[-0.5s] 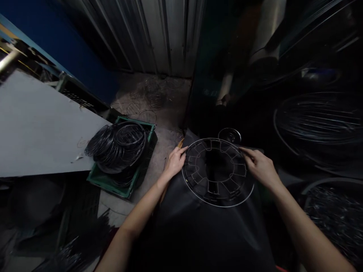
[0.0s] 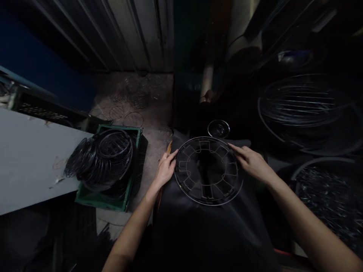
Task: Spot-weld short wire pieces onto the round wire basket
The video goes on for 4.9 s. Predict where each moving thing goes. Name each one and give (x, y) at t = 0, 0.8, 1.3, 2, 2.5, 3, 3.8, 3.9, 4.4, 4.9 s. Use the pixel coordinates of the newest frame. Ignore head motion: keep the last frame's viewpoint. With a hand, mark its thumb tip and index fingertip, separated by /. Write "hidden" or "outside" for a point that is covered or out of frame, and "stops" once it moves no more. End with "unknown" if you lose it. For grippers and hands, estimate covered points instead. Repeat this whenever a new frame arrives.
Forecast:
round wire basket frame: (207, 170) (195, 165) (207, 168) (209, 170) (207, 170) (208, 169) (210, 169) (208, 170) (208, 169) (206, 166)
large wire ring: (208, 171) (195, 164) (208, 166) (209, 168) (207, 170) (208, 169) (210, 169) (208, 170) (208, 169) (207, 166)
left hand: (174, 160)/(177, 150) (179, 145)/(175, 139) (180, 147)/(180, 142) (180, 147)/(181, 145) stops
right hand: (235, 154)/(226, 144) (232, 147)/(225, 137) (238, 149)/(233, 143) (237, 149)/(234, 146) (232, 149)/(227, 144) (231, 148)/(228, 145) (248, 165)/(245, 157) (245, 165)/(243, 157) (242, 166)/(240, 157) (239, 167)/(236, 157)

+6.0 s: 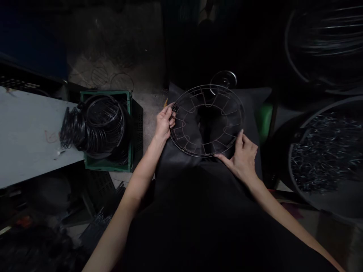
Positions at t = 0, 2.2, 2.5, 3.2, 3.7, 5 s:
round wire basket frame: (206, 122) (201, 124) (200, 132) (207, 126) (207, 125) (206, 124)
large wire ring: (206, 122) (201, 124) (200, 132) (207, 126) (207, 125) (206, 124)
round wire grate with parallel bars: hidden outside (30, 119) (206, 128) (207, 129) (206, 126)
left hand: (172, 106)/(174, 103) outside unknown
right hand: (216, 151)/(240, 129) (193, 151)/(193, 150) (215, 153)/(207, 143) (247, 108)/(242, 98) (247, 117)/(242, 105) (238, 126)/(240, 111)

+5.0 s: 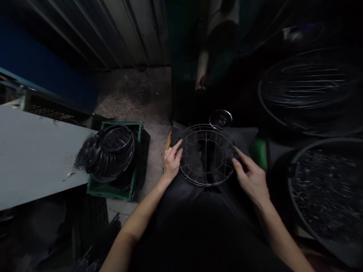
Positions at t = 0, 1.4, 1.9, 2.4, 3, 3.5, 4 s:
round wire basket frame: (207, 156) (206, 156) (204, 155) (218, 152) (211, 141) (214, 142) (220, 143)
large wire ring: (207, 156) (206, 156) (204, 155) (218, 152) hidden hidden hidden
round wire grate with parallel bars: (207, 158) (206, 157) (204, 157) (215, 158) (211, 146) (212, 147) (219, 147)
left hand: (182, 150)/(182, 141) (179, 153)/(179, 143) (180, 148)/(177, 134) (208, 139)/(210, 112) (200, 149)/(197, 133) (198, 149)/(198, 128) (210, 152)/(212, 123)
right hand: (234, 160)/(235, 147) (232, 153)/(232, 145) (231, 156)/(235, 144) (247, 161)/(251, 143) (330, 167)/(333, 172) unknown

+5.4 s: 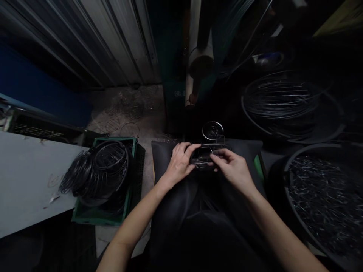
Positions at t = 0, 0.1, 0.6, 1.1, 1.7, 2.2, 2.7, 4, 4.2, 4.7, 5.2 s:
round wire basket frame: (203, 156) (203, 156) (203, 156) (199, 140) (192, 117) (194, 112) (193, 110) (197, 119) (195, 121) stops
round wire grate with parallel bars: (203, 160) (203, 160) (203, 161) (198, 144) (192, 121) (193, 116) (193, 114) (198, 125) (196, 127) stops
short wire piece: (211, 153) (210, 152) (208, 152) (200, 139) (194, 119) (195, 114) (193, 112) hidden hidden hidden hidden
left hand: (192, 163)/(198, 145) (191, 163)/(198, 146) (190, 163)/(198, 147) (184, 150)/(192, 134) (178, 132)/(184, 116) (180, 127)/(183, 111) (181, 122)/(182, 109) (182, 126)/(180, 108) (186, 130)/(177, 105) (187, 131)/(173, 103) (185, 120)/(173, 88)
right hand: (209, 154)/(210, 154) (209, 155)/(209, 156) (208, 156)/(209, 156) (203, 145)/(202, 144) (196, 125)/(195, 124) (197, 120)/(195, 119) (195, 117)/(194, 117) (219, 114)/(216, 113) (217, 112)/(216, 112) (208, 105)/(208, 105) (211, 97)/(210, 95)

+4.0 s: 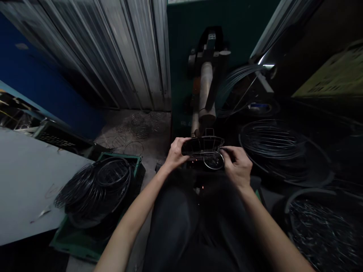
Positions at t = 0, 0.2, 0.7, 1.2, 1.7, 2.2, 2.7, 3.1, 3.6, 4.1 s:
round wire basket frame: (203, 151) (201, 152) (200, 154) (201, 155) (200, 155) (200, 156) (199, 157) (197, 155) (193, 150) (200, 181)
round wire grate with parallel bars: (203, 156) (201, 158) (200, 159) (201, 159) (200, 159) (201, 159) (200, 160) (197, 158) (191, 153) (199, 185)
left hand: (189, 155)/(189, 140) (192, 158)/(187, 137) (193, 160)/(184, 136) (194, 151)/(186, 125) (192, 146)/(186, 123) (190, 143)/(186, 123) (191, 144)/(187, 123) (191, 140)/(185, 120) (180, 153)/(174, 140) (191, 187)/(190, 163)
right hand: (221, 150)/(219, 149) (220, 149)/(218, 148) (213, 143)/(212, 142) (215, 136)/(214, 133) (201, 134)/(201, 132) (199, 134)/(201, 133) (198, 133)/(200, 134) (198, 132)/(196, 131) (349, 193)/(342, 187) (328, 221)/(326, 220)

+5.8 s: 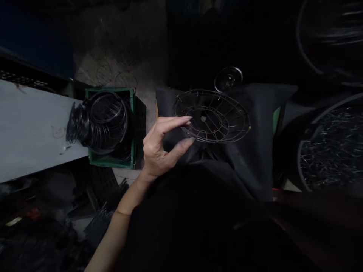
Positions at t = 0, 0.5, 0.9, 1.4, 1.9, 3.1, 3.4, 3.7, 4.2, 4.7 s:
round wire basket frame: (211, 116) (211, 116) (211, 116) (223, 100) (222, 99) (217, 54) (215, 34) (217, 17) outside outside
round wire grate with parallel bars: (211, 116) (211, 116) (211, 116) (222, 105) (222, 105) (214, 63) (213, 43) (215, 26) (213, 10) (215, 7)
short wire piece: hidden (165, 162) (227, 161) (245, 134) (247, 97) (219, 50) (215, 34) (216, 21) (215, 2) (215, 3)
left hand: (191, 138)/(186, 116) (177, 136)/(179, 128) (199, 145)/(211, 145) (207, 111)/(209, 80) (212, 105)/(238, 79) (191, 78)/(205, 39) (187, 65)/(199, 26) (188, 55)/(198, 13) (190, 41)/outside (188, 40)/outside

